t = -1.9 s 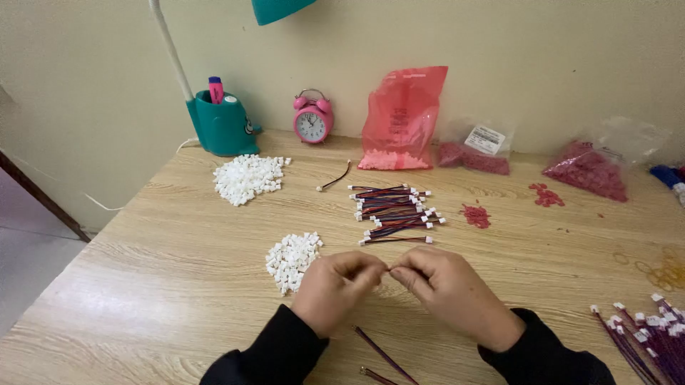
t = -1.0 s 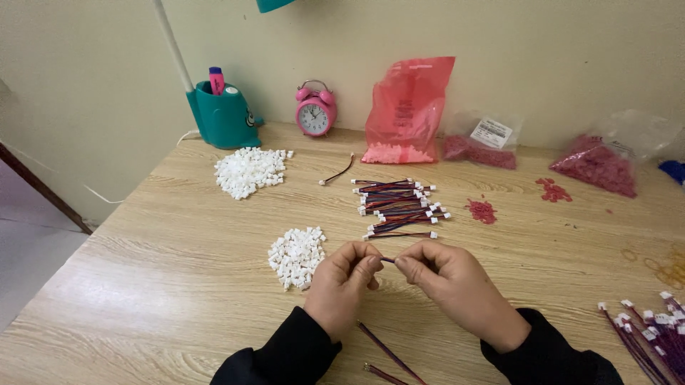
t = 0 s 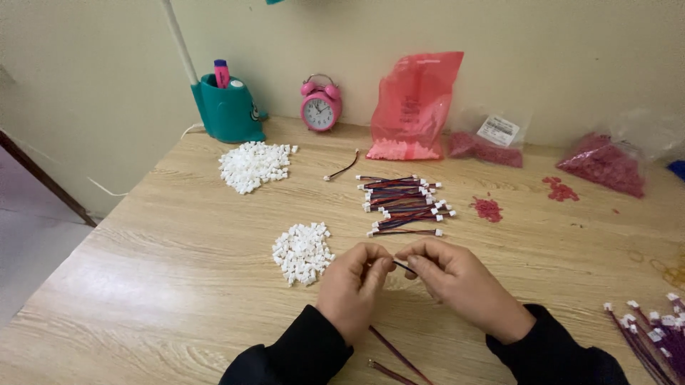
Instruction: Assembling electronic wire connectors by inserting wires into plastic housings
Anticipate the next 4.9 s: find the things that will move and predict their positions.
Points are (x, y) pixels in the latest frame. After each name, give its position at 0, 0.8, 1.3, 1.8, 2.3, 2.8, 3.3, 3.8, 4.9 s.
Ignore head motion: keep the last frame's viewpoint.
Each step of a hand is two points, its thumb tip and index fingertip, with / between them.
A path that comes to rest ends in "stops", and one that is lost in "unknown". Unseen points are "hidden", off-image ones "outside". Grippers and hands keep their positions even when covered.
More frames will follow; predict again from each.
short multicolored wire harness: (402, 265) (400, 261) (396, 262) (396, 261) (396, 263) (395, 263) (395, 263) (396, 265) (403, 280)
left hand: (387, 261)/(390, 269) (383, 252)/(386, 258) (385, 258)/(384, 266) (381, 254)/(384, 261) (386, 261)/(387, 261) (385, 258)/(385, 264) (384, 260)/(385, 265) (387, 260)/(391, 264) (329, 232)/(327, 228)
right hand: (408, 260)/(397, 260) (404, 264)/(409, 277) (401, 268)/(398, 270) (403, 266)/(409, 275) (403, 266)/(407, 275) (400, 268)/(402, 273) (400, 270)/(398, 270) (401, 270)/(399, 278) (399, 272)/(403, 283)

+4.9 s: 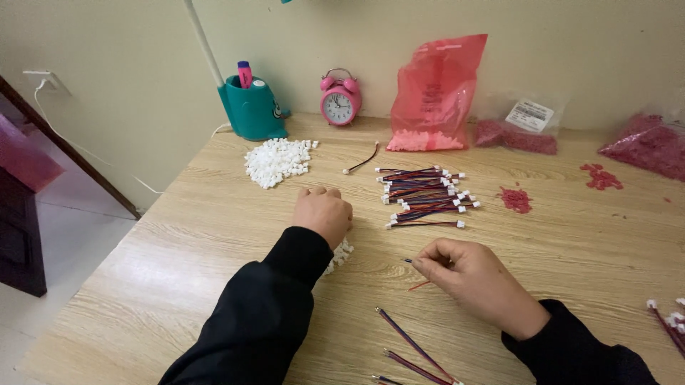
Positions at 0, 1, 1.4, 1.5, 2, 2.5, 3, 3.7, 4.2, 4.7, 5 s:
left hand: (348, 224)/(347, 220) (395, 251)/(399, 256) (395, 253)/(400, 259) (395, 253)/(399, 259) (397, 256)/(399, 262) (397, 256)/(401, 262) (397, 260)/(403, 256) (400, 264)/(404, 259) (398, 263)/(403, 257) (403, 265)/(407, 266) (404, 264)/(405, 268)

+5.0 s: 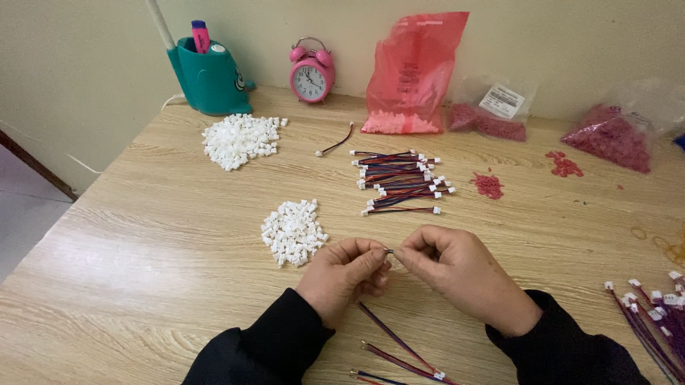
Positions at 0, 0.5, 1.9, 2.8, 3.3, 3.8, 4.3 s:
left hand: (383, 252)/(383, 256) (382, 253)/(383, 257) (377, 251)/(381, 246) (381, 256)/(384, 251) (380, 255)/(384, 252) (372, 249)/(376, 239) (371, 244)/(374, 240)
right hand: (401, 254)/(404, 264) (397, 250)/(403, 264) (398, 253)/(403, 266) (402, 261)/(410, 270) (396, 260)/(401, 270) (390, 253)/(387, 255) (390, 263)/(390, 263)

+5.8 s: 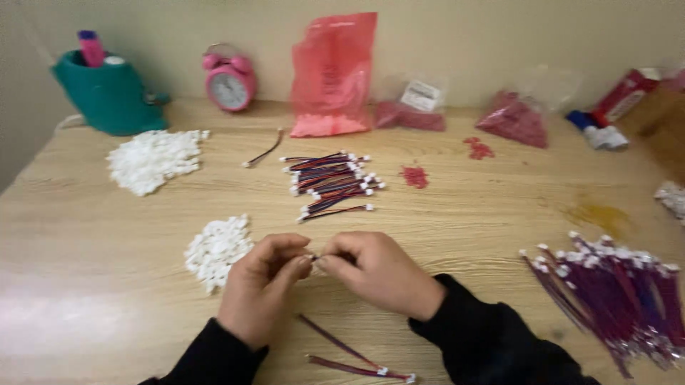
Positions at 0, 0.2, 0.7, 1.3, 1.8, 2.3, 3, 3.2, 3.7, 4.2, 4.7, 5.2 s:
short multicolored wire harness: (319, 258) (321, 253) (346, 211) stops
short multicolored wire harness: (338, 344) (338, 344) (334, 340) (328, 271) (312, 263) (322, 264) (338, 236) (321, 259) (319, 259) (319, 261) (315, 263) (329, 254)
small white connector housing: (311, 257) (315, 253) (313, 219) stops
left hand: (307, 262)/(305, 244) (311, 260)/(308, 234) (287, 241)/(281, 217) (319, 272)/(317, 269) (324, 271)/(313, 245) (322, 268)/(322, 272) (297, 255)/(298, 264) (306, 264)/(309, 268) (310, 260)/(311, 264) (314, 260)/(314, 266) (308, 265)/(306, 265) (242, 208)/(239, 209)
right hand: (319, 263)/(329, 272) (318, 256)/(332, 264) (338, 337)/(352, 326) (338, 255)/(341, 257) (346, 253)/(338, 252) (334, 260)/(328, 255) (377, 212)/(388, 221) (334, 252)/(335, 235) (329, 259)/(340, 267) (327, 261)/(337, 270) (326, 258)/(324, 262) (330, 249)/(336, 259)

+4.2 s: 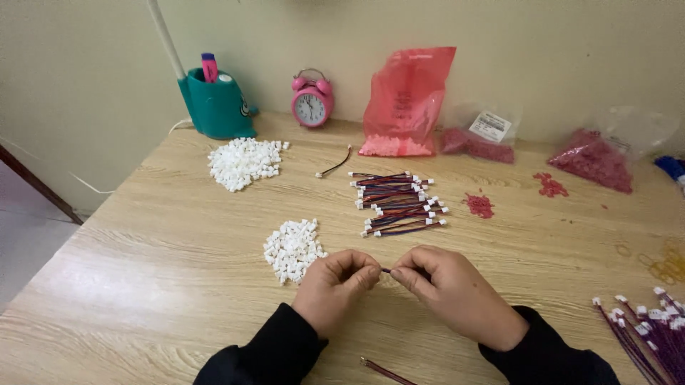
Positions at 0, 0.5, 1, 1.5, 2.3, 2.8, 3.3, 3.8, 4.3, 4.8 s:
left hand: (377, 270)/(376, 276) (378, 272)/(376, 272) (315, 213)/(312, 214) (310, 215)/(309, 220) (372, 262)/(374, 252) (372, 263)/(374, 251) (372, 262)/(374, 253) (377, 265)/(377, 261) (372, 259)/(372, 255) (376, 264)/(377, 258)
right hand: (392, 272)/(399, 283) (390, 270)/(387, 273) (394, 262)/(398, 273) (392, 271)/(387, 271) (396, 267)/(397, 273) (396, 268)/(397, 276) (397, 271)/(403, 281) stops

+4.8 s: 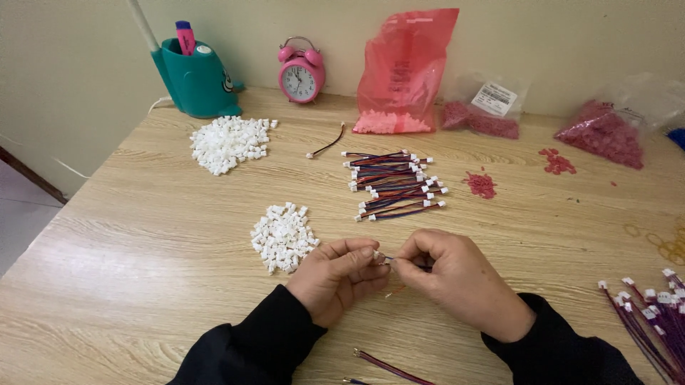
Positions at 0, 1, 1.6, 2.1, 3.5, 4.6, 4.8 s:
left hand: (371, 254)/(372, 246) (371, 256)/(375, 246) (377, 260)/(380, 262) (368, 245)/(366, 246) (369, 247)/(366, 236) stops
right hand: (397, 265)/(403, 274) (399, 264)/(410, 274) (397, 268)/(406, 276) (385, 265)/(376, 256) (392, 259)/(400, 262) (387, 257)/(393, 260) (388, 255)/(393, 259)

